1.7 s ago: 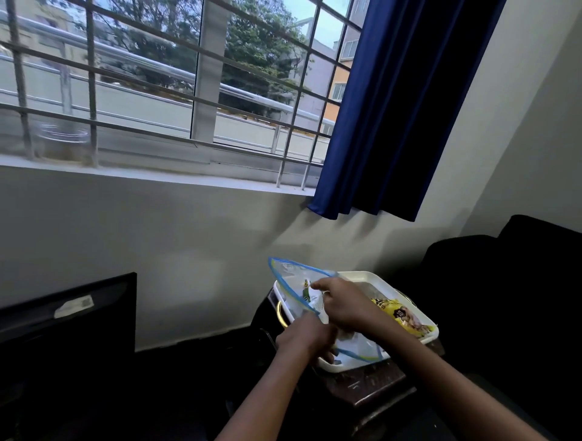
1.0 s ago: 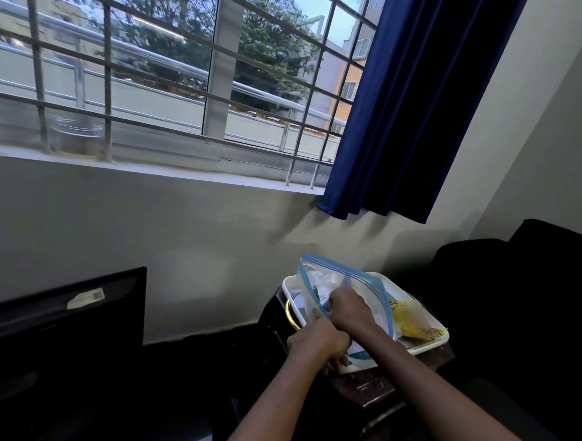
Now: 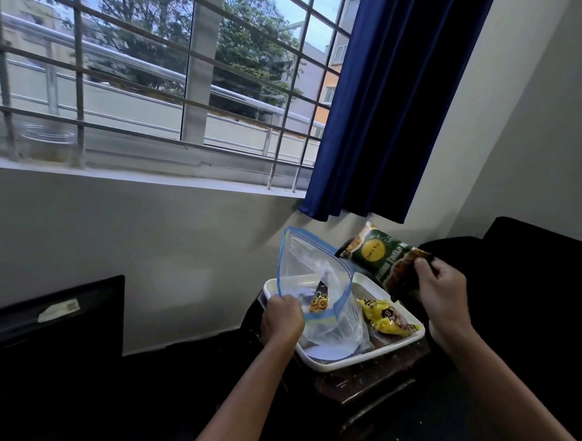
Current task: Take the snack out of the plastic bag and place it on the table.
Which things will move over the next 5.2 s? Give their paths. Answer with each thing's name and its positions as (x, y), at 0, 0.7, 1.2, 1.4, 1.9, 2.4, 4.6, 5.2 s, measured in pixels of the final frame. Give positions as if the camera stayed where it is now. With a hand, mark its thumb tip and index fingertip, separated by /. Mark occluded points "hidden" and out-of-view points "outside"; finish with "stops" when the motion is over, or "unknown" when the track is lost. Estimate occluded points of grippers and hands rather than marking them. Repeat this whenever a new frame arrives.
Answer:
clear zip bag with blue seal: (318, 291) (304, 289) (303, 290) (302, 291) (297, 288) (337, 277) (325, 289) (285, 259)
green snack packet: (384, 257) (374, 320) (363, 328) (360, 323) stops
brown Mixture snack packet: (319, 298) (303, 296) (301, 300) (301, 300) (303, 299) hidden (344, 268) (400, 275)
left hand: (284, 298)/(288, 300) (264, 294)/(277, 294) (265, 293)/(276, 292) (266, 295)/(277, 294) (270, 290)/(279, 290) (292, 281)/(293, 262) (281, 274)/(282, 283) (225, 286)/(231, 296)
right hand: (418, 258)/(407, 271) (392, 324)/(394, 318) (368, 334)/(372, 323) (364, 336)/(369, 321) (314, 258)/(295, 254) (312, 288)/(315, 289) (361, 270)/(361, 263) (399, 275)/(407, 270)

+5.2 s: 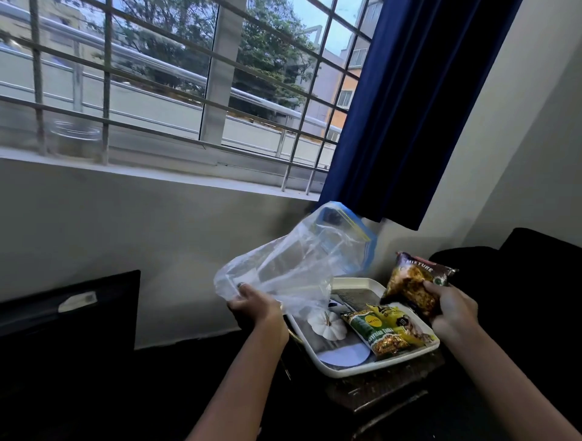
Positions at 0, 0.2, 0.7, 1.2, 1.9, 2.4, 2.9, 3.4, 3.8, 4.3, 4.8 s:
clear zip bag with blue seal: (300, 262) (307, 266) (311, 273) (318, 278) (421, 325) (522, 396) outside hidden hidden hidden hidden
brown Mixture snack packet: (416, 284) (385, 321) (338, 337) (336, 335) (333, 331) stops
left hand: (241, 286)/(245, 297) (248, 286)/(256, 293) (251, 287)/(259, 292) (254, 286)/(265, 293) (391, 309)/(392, 324) (499, 424)/(467, 341) outside unknown
right hand: (417, 283)/(425, 278) (388, 317)/(387, 301) (354, 316)/(358, 306) (330, 344)/(336, 319) (397, 346)/(427, 297) (508, 405)/(516, 378) outside unknown

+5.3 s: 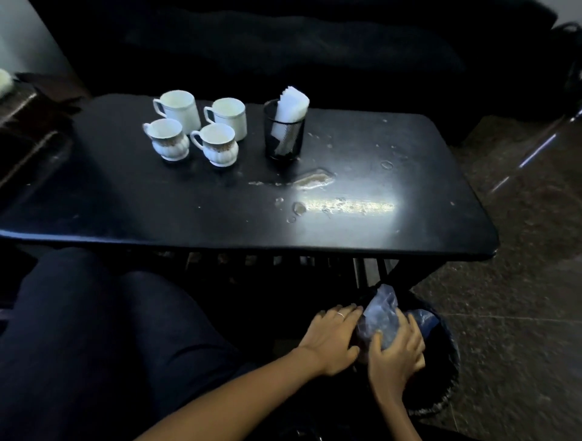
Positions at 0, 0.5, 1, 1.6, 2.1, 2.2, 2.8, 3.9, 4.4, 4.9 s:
clear zip bag with blue seal: (389, 316) (358, 328) hidden hidden hidden hidden hidden hidden hidden hidden
left hand: (357, 343)/(359, 300) (273, 306)/(279, 258) (10, 194)/outside outside outside outside outside outside outside outside
right hand: (377, 330)/(397, 312) (279, 292)/(286, 263) (22, 222)/outside outside outside outside outside outside outside outside

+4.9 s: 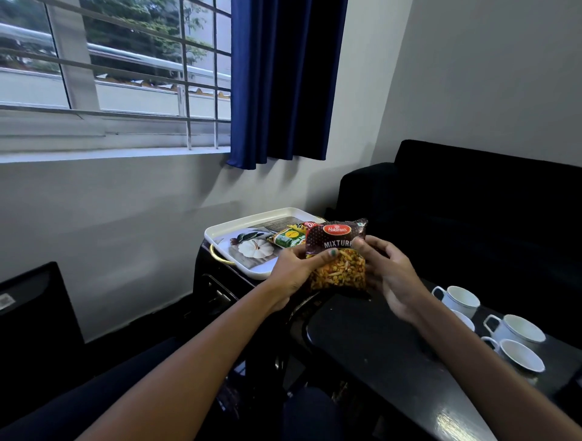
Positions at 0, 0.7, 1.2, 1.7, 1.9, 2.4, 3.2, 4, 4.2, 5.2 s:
brown Mixture snack packet: (336, 256) (335, 255) (337, 266) (346, 290) (358, 300) (424, 364) (435, 365) (417, 365) stops
left hand: (337, 252)/(326, 249) (333, 244)/(325, 249) (341, 259)/(328, 257) (342, 262)/(341, 269) (351, 266)/(350, 280) (411, 376)/(409, 365) (409, 409)/(421, 359) (364, 293)/(364, 284) (316, 271)/(305, 252) (295, 260)/(287, 261)
right hand: (356, 244)/(358, 238) (332, 294)/(340, 271) (348, 281)/(348, 273) (354, 314)/(359, 299) (366, 322)/(370, 309) (424, 380)/(422, 379) (410, 399)/(428, 360) (376, 321)/(367, 309) (334, 283)/(329, 275) (296, 251)/(305, 239)

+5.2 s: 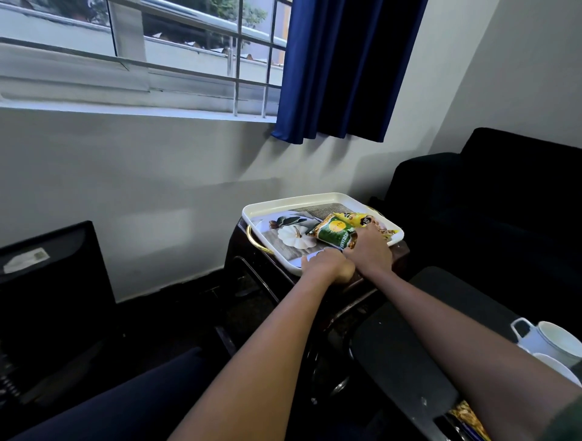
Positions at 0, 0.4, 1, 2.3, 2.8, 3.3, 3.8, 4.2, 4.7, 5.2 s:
green snack packet: (336, 233) (336, 223) (426, 252) outside outside outside outside outside stops
left hand: (345, 260)/(334, 257) (324, 221)/(326, 233) (421, 237)/(416, 246) (528, 385)/(501, 356) outside/(536, 440) outside/(522, 425) outside/(519, 417) (478, 373)/(502, 337) (366, 263)/(355, 225) (365, 269)/(345, 237)
right hand: (346, 247)/(357, 234) (346, 242)/(356, 217) (436, 250)/(449, 248) outside outside outside outside/(574, 437) (528, 381)/(504, 374) (391, 238)/(389, 232) (375, 233)/(371, 225)

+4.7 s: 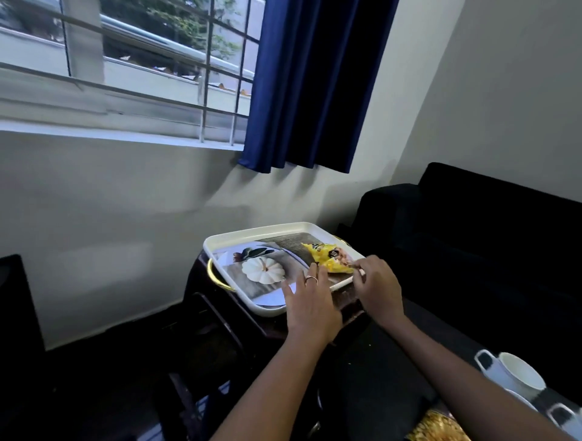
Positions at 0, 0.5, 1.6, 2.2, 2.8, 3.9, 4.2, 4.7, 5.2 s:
yellow Zoff soya chunks packet: (331, 257) (325, 258) (447, 311) (480, 333) (516, 326) (496, 333) (491, 340) (462, 304) (493, 351)
left hand: (333, 300)/(322, 259) (332, 307)/(312, 271) (460, 301)/(458, 307) (483, 319)/(473, 324) (470, 333)/(473, 342) (472, 332)/(472, 323) (475, 333)/(460, 328) (457, 305)/(432, 299) (483, 344)/(459, 327)
right hand: (357, 272)/(355, 266) (342, 266)/(338, 257) (532, 298)/(521, 283) (526, 303)/(526, 312) (535, 319)/(549, 318) (507, 365)/(484, 338) (504, 357)/(486, 344) (516, 382)/(517, 376) (529, 377)/(510, 358)

